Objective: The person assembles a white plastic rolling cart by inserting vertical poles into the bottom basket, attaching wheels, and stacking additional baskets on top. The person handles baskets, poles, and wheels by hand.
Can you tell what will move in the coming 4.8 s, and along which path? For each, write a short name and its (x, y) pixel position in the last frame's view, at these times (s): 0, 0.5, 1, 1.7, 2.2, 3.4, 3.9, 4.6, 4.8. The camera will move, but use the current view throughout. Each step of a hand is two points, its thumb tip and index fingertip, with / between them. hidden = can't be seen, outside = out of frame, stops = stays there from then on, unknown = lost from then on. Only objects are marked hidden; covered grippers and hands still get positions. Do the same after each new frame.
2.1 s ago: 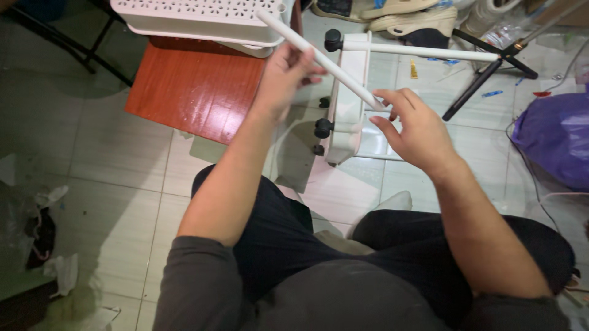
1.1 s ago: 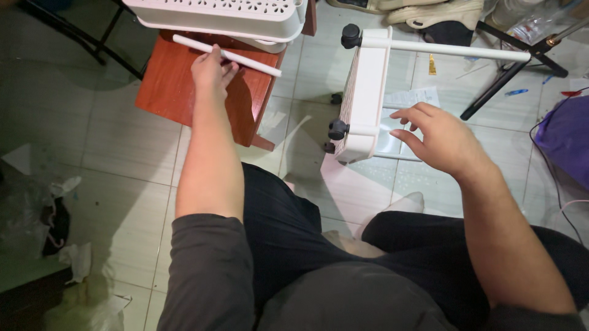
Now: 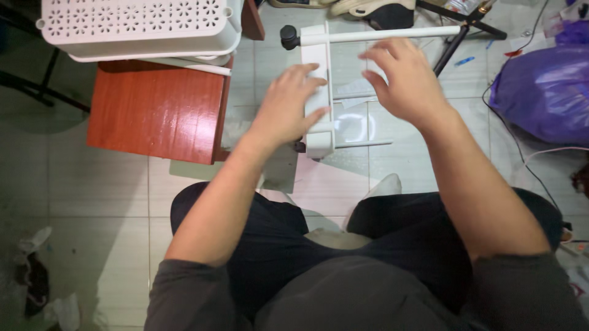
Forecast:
white perforated basket with black wheels: (317, 92) (328, 98) (326, 111) (326, 111) (327, 111) (328, 110) (322, 110) (325, 103) (325, 103)
white plastic pole: (396, 34) (409, 50) (410, 63) (409, 64) (412, 64) (406, 64) (370, 27) (286, 61) (311, 60)
left hand: (326, 110)/(322, 83) (341, 133)/(340, 106) (345, 102)/(333, 54) (343, 102)/(333, 53) (344, 103)/(334, 52) (345, 101)/(330, 50) (316, 62)/(320, 44) (261, 34)/(267, 33) (266, 37)/(267, 34)
right hand: (366, 76)/(364, 58) (344, 55)/(346, 50) (343, 64)/(353, 68) (345, 67)/(348, 64) (350, 58)/(361, 72) (340, 64)/(355, 70) (341, 84)/(333, 83) (352, 91)/(350, 73) (382, 72)/(387, 56)

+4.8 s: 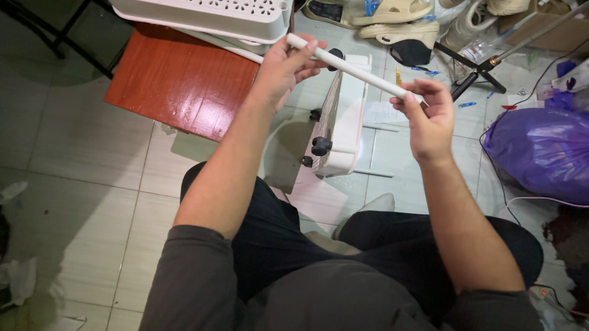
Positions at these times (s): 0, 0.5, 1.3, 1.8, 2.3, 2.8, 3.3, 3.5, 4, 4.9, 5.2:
white perforated basket with black wheels: (342, 116) (342, 116) (342, 116) (342, 116) (342, 116) (343, 111) (340, 105) (352, 105) (351, 111) (382, 131) (376, 136)
white plastic pole: (354, 72) (282, 51) (199, 67) (224, 55) (254, 55) stops
white plastic pole: (373, 173) (373, 173) (373, 173) (373, 173) (373, 173) (373, 173) (440, 149) (468, 146) (495, 108) (538, 105) (511, 121)
white plastic pole: (379, 128) (379, 128) (379, 128) (379, 128) (379, 128) (379, 128) (435, 93) (455, 88) (444, 78) (499, 155) (473, 187)
left hand: (311, 44)/(311, 42) (249, 16)/(247, 9) (164, 44)/(169, 53) (200, 45)/(194, 42) (217, 56)/(204, 53) (376, 129)/(358, 78) (327, 94)/(321, 53) (326, 92)/(321, 55) (308, 84)/(312, 62) (393, 168)/(416, 137) (402, 188)/(433, 188)
right hand: (409, 97)/(416, 83) (379, 119)/(385, 103) (363, 137)/(363, 128) (363, 139)/(365, 132) (381, 123)/(383, 114) (362, 169)/(360, 154) (376, 157)/(369, 145) (395, 162)/(398, 159) (407, 168)/(410, 156) (415, 122)/(412, 106) (391, 120)/(392, 101)

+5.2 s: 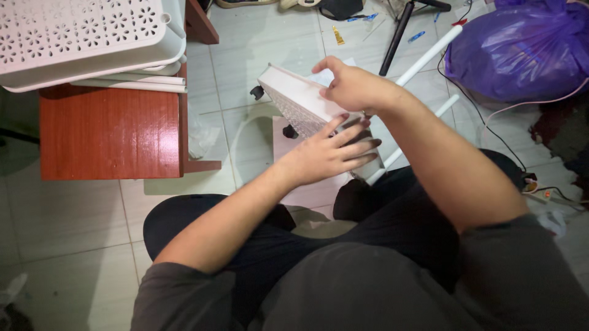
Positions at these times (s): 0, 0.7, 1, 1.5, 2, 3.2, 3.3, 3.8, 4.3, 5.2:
white perforated basket with black wheels: (318, 112) (308, 115) (310, 117) (300, 113) (299, 110) (300, 113) (301, 113) (302, 114) (292, 115) (297, 118)
white plastic pole: (421, 62) (395, 52) (394, 63) (378, 66) (379, 61) (379, 65) (380, 66) (376, 83) (323, 22) (131, 118)
white plastic pole: (416, 138) (395, 142) (384, 160) (373, 154) stops
left hand: (350, 161)/(377, 152) (324, 143)/(338, 135) (307, 133)/(326, 124) (321, 108)/(300, 61) (317, 107)/(299, 59) (317, 111)/(299, 62) (317, 112)/(298, 62) (318, 113)/(301, 66) (302, 91)/(287, 47) (95, 104)/(79, 86)
right hand: (320, 94)/(316, 72) (316, 90)/(306, 64) (321, 75)/(321, 45) (311, 68)/(321, 56) (310, 62)/(318, 60) (308, 67)/(330, 76) (309, 67)/(332, 78) (329, 36)/(326, 54) outside (215, 127)/(214, 110)

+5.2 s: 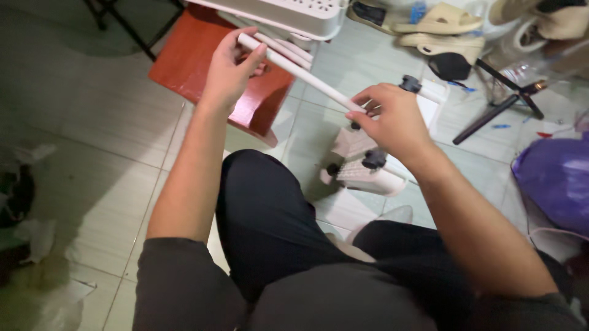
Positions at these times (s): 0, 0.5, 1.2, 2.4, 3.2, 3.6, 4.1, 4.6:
white perforated basket with black wheels: (391, 138) (391, 138) (391, 138) (391, 138) (410, 130) stops
white plastic pole: (306, 75) (260, 75) (256, 66) (270, 53) stops
white plastic pole: (403, 172) (403, 172) (403, 172) (403, 172) (496, 195) (505, 192) stops
left hand: (263, 49)/(255, 29) (243, 63)/(226, 45) (277, 82)/(247, 47) (289, 70)/(286, 54) (409, 197)/(438, 149) (409, 197)/(440, 146) (417, 203)/(440, 149) (415, 204)/(444, 154)
right hand: (349, 116)/(357, 102) (297, 103)/(299, 92) (302, 110)/(304, 94) (429, 203)/(430, 187) (422, 178)/(426, 183) (425, 177)/(426, 174) (424, 181)/(429, 184) (421, 185)/(436, 189)

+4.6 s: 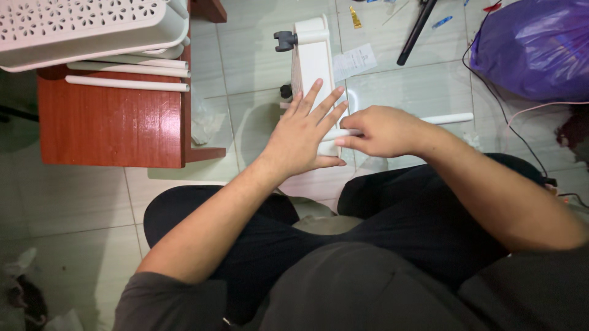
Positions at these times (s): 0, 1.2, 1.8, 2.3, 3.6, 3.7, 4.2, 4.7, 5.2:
white perforated basket with black wheels: (315, 87) (314, 86) (309, 90) (309, 90) (307, 96) (308, 96) (309, 95) (315, 87) (313, 90)
white plastic pole: (405, 124) (386, 81) (297, 60) (244, 50) (140, 84) (139, 81) (136, 78) (131, 86) (131, 86)
left hand: (342, 165)/(345, 104) (340, 161)/(342, 101) (249, 52)/(257, 36) (200, 26)/(206, 24) (96, 76)/(99, 80) (99, 75)/(104, 78) (117, 72)/(123, 72) (169, 80)/(168, 91) (313, 90)/(292, 63)
right hand: (339, 144)/(358, 140) (369, 91)/(378, 85) (365, 86)/(355, 63) (349, 93)/(348, 77) (326, 127)/(323, 115) (326, 128)/(323, 116) (327, 128)/(324, 116) (334, 112)/(332, 100) (319, 126)/(315, 117)

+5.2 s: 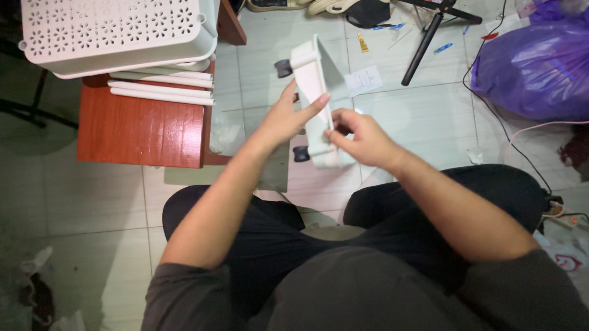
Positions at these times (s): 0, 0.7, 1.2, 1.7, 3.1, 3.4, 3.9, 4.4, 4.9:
white perforated basket with black wheels: (322, 103) (341, 90) (349, 81) (351, 89) (336, 116) (336, 116) (337, 119) (330, 118) (330, 118)
white plastic pole: (162, 97) (162, 97) (162, 97) (162, 97) (162, 97) (162, 97) (162, 97) (162, 97) (145, 93)
left hand: (322, 102)/(304, 79) (269, 87)/(275, 62) (270, 93)/(272, 60) (275, 108)/(271, 93) (282, 121)/(275, 100) (282, 122)/(274, 101) (301, 107)/(307, 92) (208, 99)/(212, 88) (197, 102)/(201, 99)
right hand: (327, 135)/(324, 127) (417, 62)/(441, 36) (423, 85)/(421, 66) (419, 85)/(426, 69) (393, 112)/(397, 94) (391, 113)/(394, 96) (375, 125)/(378, 109) (372, 121)/(374, 108) (371, 122)/(370, 109)

